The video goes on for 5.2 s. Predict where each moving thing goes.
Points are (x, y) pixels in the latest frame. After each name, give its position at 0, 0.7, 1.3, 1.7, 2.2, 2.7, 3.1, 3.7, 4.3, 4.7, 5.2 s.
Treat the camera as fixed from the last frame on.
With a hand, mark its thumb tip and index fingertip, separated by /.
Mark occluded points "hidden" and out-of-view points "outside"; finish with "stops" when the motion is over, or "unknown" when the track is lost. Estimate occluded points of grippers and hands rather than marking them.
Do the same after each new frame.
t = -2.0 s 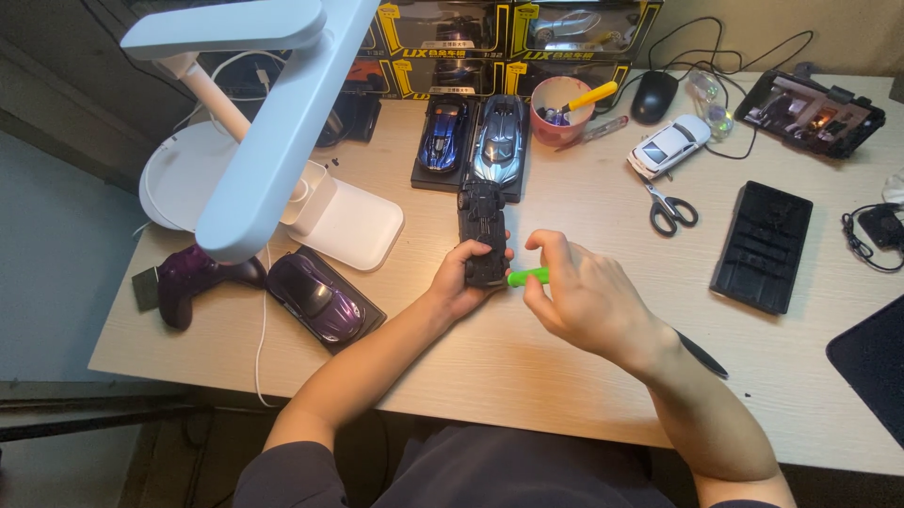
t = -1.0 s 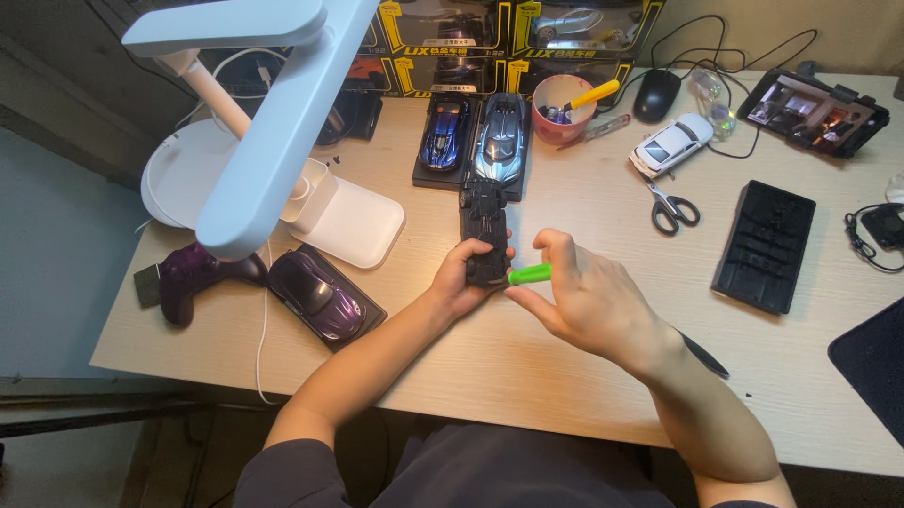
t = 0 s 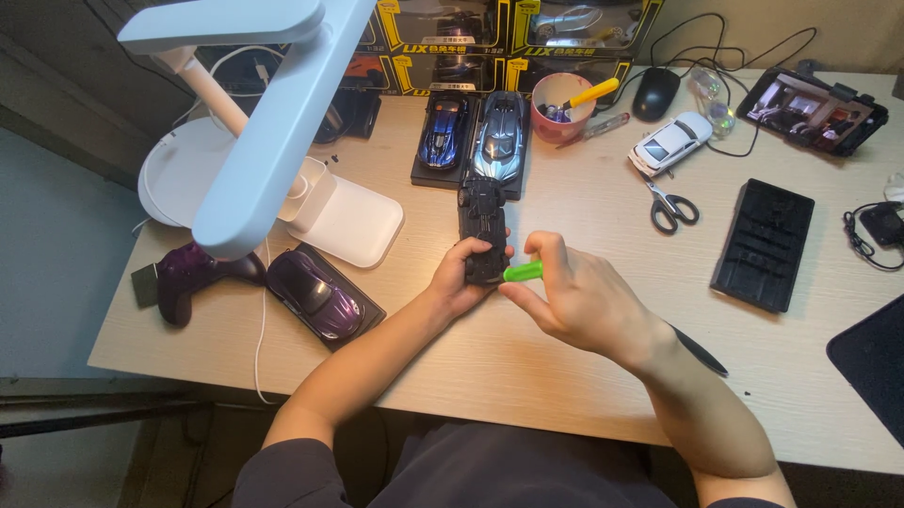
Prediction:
black toy car: (483, 230) (483, 231) (483, 231) (481, 230) (482, 232) (483, 232) (483, 232) (483, 231) (488, 220) (534, 239) (452, 190)
green screwdriver: (520, 272) (534, 268) (529, 264) (531, 276) (517, 279) (522, 292) (526, 271) (536, 232) (643, 195) (658, 193) (660, 194)
left hand: (489, 248)/(508, 229) (491, 250)/(508, 231) (490, 249)/(508, 231) (488, 244)/(506, 230) (488, 244)/(507, 228) (491, 246)/(507, 228) (491, 244)/(508, 230) (491, 244)/(509, 230) (504, 229)/(497, 217) (536, 272)/(521, 211) (454, 191)/(467, 185)
right hand: (517, 282)/(535, 255) (539, 271)/(547, 251) (541, 259)/(542, 251) (529, 269)/(563, 274) (508, 286)/(520, 254) (509, 294)/(527, 255) (527, 271)/(545, 270) (527, 232)/(556, 228) (631, 197)/(657, 173) (648, 193)/(680, 175) (649, 195)/(684, 171)

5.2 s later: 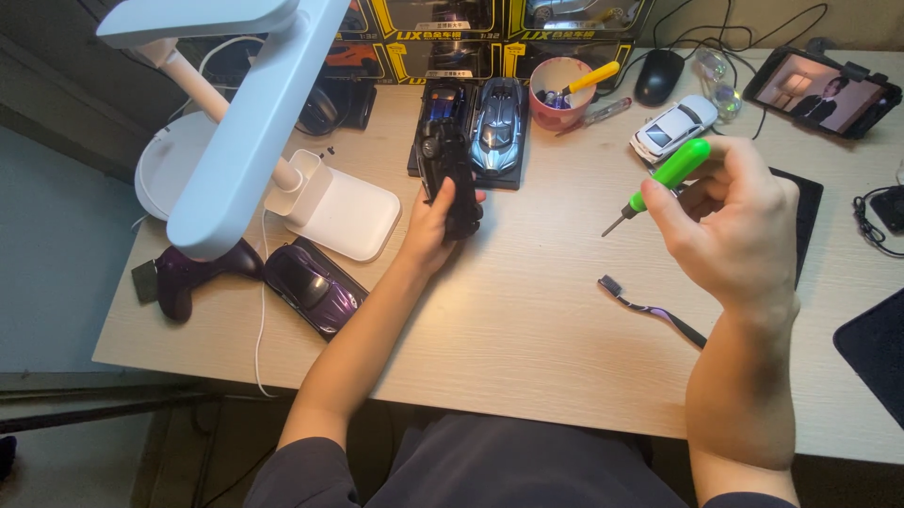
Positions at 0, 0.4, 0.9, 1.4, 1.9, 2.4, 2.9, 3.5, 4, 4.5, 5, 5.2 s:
black toy car: (449, 181) (463, 199) (472, 211) (473, 210) (478, 213) (490, 223) stops
green screwdriver: (660, 182) (558, 214) (523, 231) (524, 234) (524, 248) (531, 259) (535, 262) stops
left hand: (451, 181)/(465, 175) (436, 190)/(480, 188) (443, 198)/(490, 201) (443, 198)/(492, 203) (453, 204)/(493, 208) (473, 213)/(508, 220) stops
right hand: (649, 184)/(685, 158) (562, 215)/(573, 193) (526, 230)/(529, 218) (527, 233)/(531, 222) (532, 237)/(541, 238) (532, 254)/(530, 234) (536, 253)/(558, 243) (542, 264)/(543, 247) (542, 270)/(549, 256) (546, 272)/(545, 248) (543, 276)/(545, 259) (543, 261)/(563, 258)

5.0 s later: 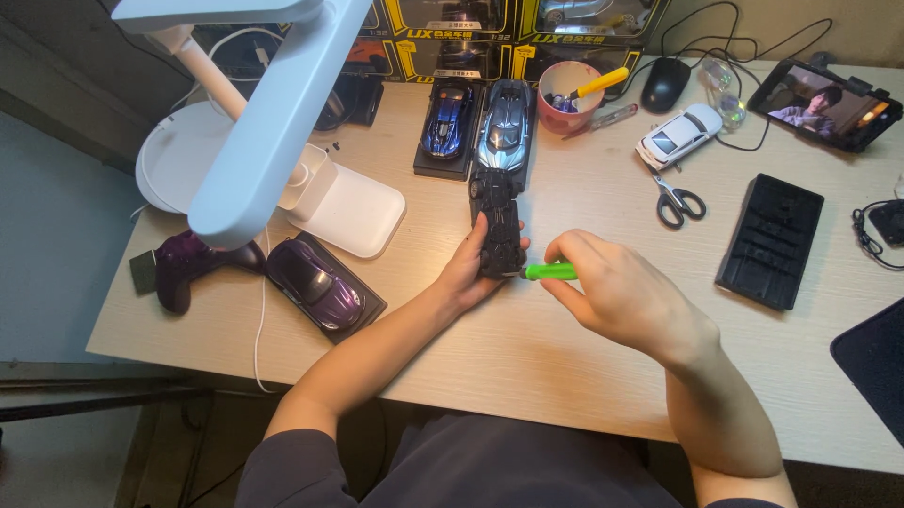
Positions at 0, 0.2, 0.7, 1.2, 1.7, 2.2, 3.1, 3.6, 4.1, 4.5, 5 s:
black toy car: (496, 223) (495, 224) (495, 225) (498, 225) (497, 225) (520, 220) (462, 203) (532, 266) stops
green screwdriver: (544, 271) (545, 269) (543, 267) (544, 274) (545, 273) (611, 252) (616, 241) (584, 250) (565, 251) stops
left hand: (483, 213)/(514, 222) (482, 212)/(512, 220) (483, 213)/(511, 220) (484, 215)/(512, 221) (487, 215)/(512, 221) (530, 259)/(509, 192) (429, 196)/(484, 192) (506, 238)/(557, 259) stops
right hand: (552, 279)/(554, 262) (553, 265)/(572, 262) (555, 271)/(553, 237) (546, 269)/(554, 238) (550, 269)/(556, 261) (621, 248)/(625, 244) (629, 244)/(640, 222) (587, 254)/(600, 238) (567, 252)/(572, 240) (569, 245)/(573, 238) (561, 241)/(591, 246)

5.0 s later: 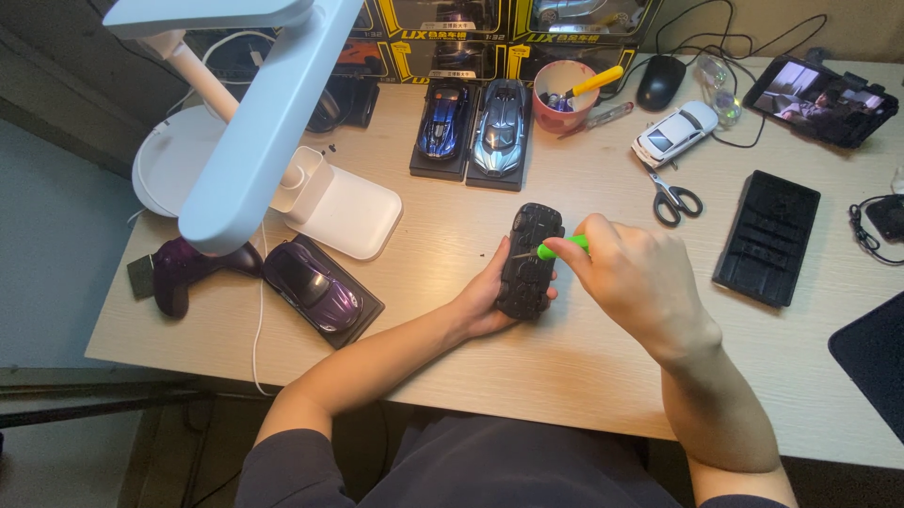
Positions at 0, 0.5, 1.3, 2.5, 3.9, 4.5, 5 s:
green screwdriver: (554, 250) (552, 253) (557, 254) (559, 244) (574, 233) (711, 257) (804, 273)
black plastic tray: (766, 238) (766, 238) (766, 238) (766, 238) (766, 238) (767, 238) (774, 204)
right hand: (555, 241)/(586, 245) (553, 242)/(558, 213) (555, 258)/(575, 213) (565, 239)/(575, 211) (582, 230)/(601, 172) (735, 207)/(837, 209) (729, 210)/(831, 172)

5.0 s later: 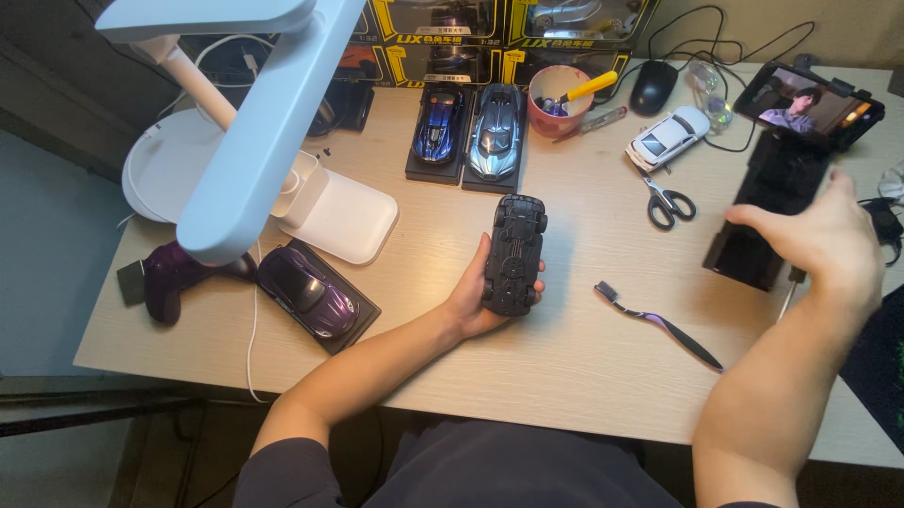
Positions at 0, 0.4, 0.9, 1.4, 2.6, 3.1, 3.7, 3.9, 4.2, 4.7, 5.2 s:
black plastic tray: (767, 209) (593, 215) (589, 205) stops
right hand: (724, 214)/(822, 178) (560, 221)/(618, 191) (564, 198)/(573, 178) (497, 249)/(504, 244) (500, 249)/(515, 250) (506, 249)/(519, 252) (510, 250)/(520, 253) (510, 252)/(521, 253) (504, 254)/(518, 250) (511, 251)/(521, 255) (509, 252)/(522, 259)

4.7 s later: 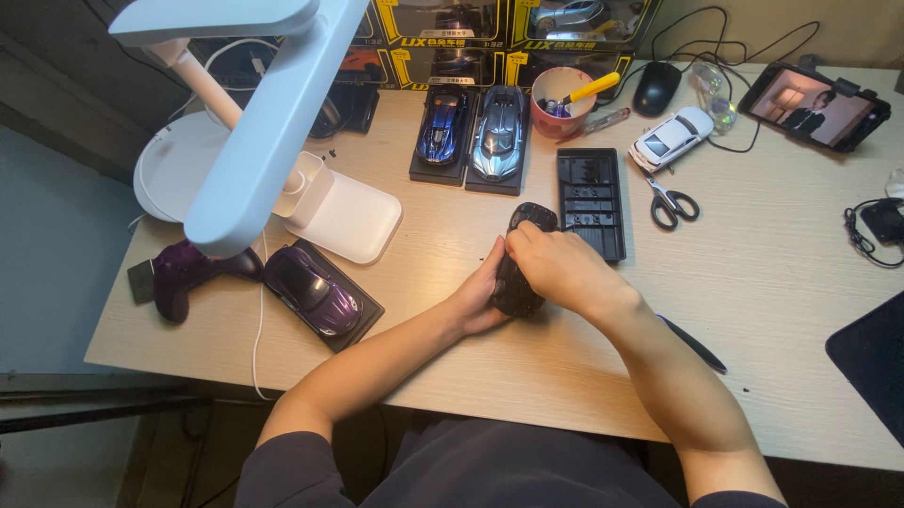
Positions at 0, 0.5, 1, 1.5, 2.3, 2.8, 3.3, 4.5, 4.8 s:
black toy car: (521, 261) (515, 255) (507, 250) (520, 263) (438, 199) (442, 205) (480, 224) (503, 238) (503, 238)
green screwdriver: hidden hidden hidden hidden hidden hidden hidden (562, 209) (540, 215)
left hand: (499, 234)/(547, 258) (492, 232)/(542, 255) (490, 235)/(520, 237) (497, 236)/(543, 257) (395, 187)/(464, 186) (402, 195)/(462, 193) (446, 206)/(498, 218) (479, 215)/(523, 237) (481, 216)/(525, 236)
right hand: (513, 249)/(523, 254) (511, 251)/(524, 258) (510, 252)/(516, 257) (516, 249)/(526, 257) (541, 230)/(544, 226) (489, 261)/(487, 256) (581, 224)/(581, 229) (570, 193)/(582, 189) (548, 202)/(556, 197)

